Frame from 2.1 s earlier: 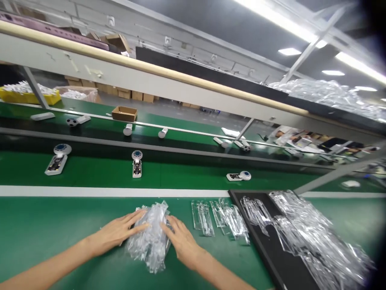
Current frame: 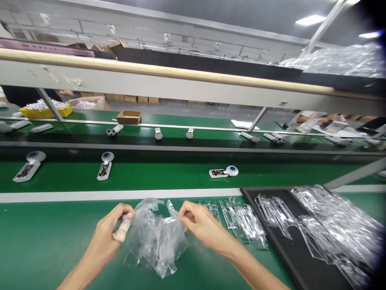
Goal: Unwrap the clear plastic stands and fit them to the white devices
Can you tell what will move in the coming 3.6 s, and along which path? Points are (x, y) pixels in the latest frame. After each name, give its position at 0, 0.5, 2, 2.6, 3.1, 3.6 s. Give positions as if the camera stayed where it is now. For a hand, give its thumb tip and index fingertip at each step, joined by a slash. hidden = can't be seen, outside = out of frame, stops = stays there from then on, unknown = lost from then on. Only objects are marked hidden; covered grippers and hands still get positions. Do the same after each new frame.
bunch of clear plastic stands: (158, 242) (150, 239) (151, 246) (150, 254) (150, 248) (153, 248)
bunch of thin plastic wrappers: (156, 238) (158, 239) (153, 249) (152, 257) (158, 254) (156, 262)
left hand: (125, 221)/(130, 220) (116, 217)/(122, 216) (141, 228)/(142, 233) (136, 235)/(144, 243) (132, 233)/(141, 240) (142, 247)/(155, 253)
right hand: (186, 221)/(182, 224) (184, 217)/(185, 222) (179, 238)/(174, 234) (156, 232)/(161, 221) (174, 228)/(171, 230) (169, 230)/(170, 235)

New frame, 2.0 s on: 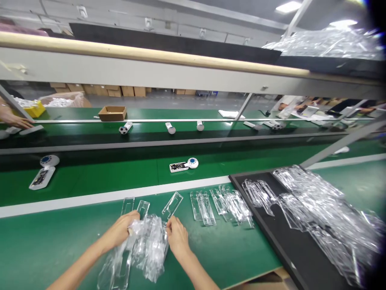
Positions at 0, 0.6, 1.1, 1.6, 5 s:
bunch of clear plastic stands: (144, 242) (143, 250) (142, 245) (141, 247) hidden
bunch of thin plastic wrappers: (146, 244) (146, 252) (150, 249) (144, 261) hidden
left hand: (132, 227)/(134, 231) (128, 234)/(136, 240) (122, 233)/(133, 238) (130, 247)/(144, 251) unknown
right hand: (171, 230)/(167, 227) (149, 227)/(153, 215) (165, 221)/(162, 224) (157, 227)/(157, 231) unknown

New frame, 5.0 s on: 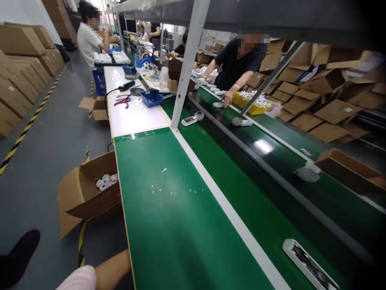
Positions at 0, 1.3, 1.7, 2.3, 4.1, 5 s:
white handheld device with blue-centered round head: (314, 270) outside outside hidden hidden hidden

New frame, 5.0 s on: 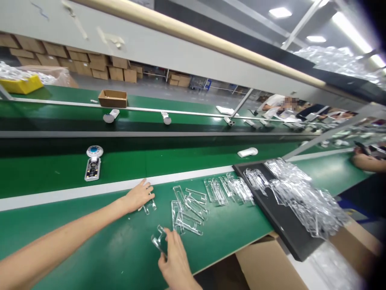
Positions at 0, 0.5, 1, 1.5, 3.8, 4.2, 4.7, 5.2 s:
bunch of clear plastic stands: (181, 212) (196, 212) (194, 212) (198, 229) (249, 190) (255, 190) (246, 192) (252, 189)
left hand: (146, 196)/(152, 199) (175, 196)/(178, 200) (181, 195)/(182, 197) (187, 225)/(191, 226) (230, 185)/(215, 177) (227, 183)/(215, 177) (227, 192)/(230, 192) (234, 193)/(237, 195)
right hand: (169, 255)/(165, 229) (212, 218)/(209, 207) (203, 214)/(199, 205) (219, 226)/(218, 208) (249, 192)/(241, 181) (244, 191)/(235, 179) (247, 192)/(241, 187) (249, 193)/(242, 191)

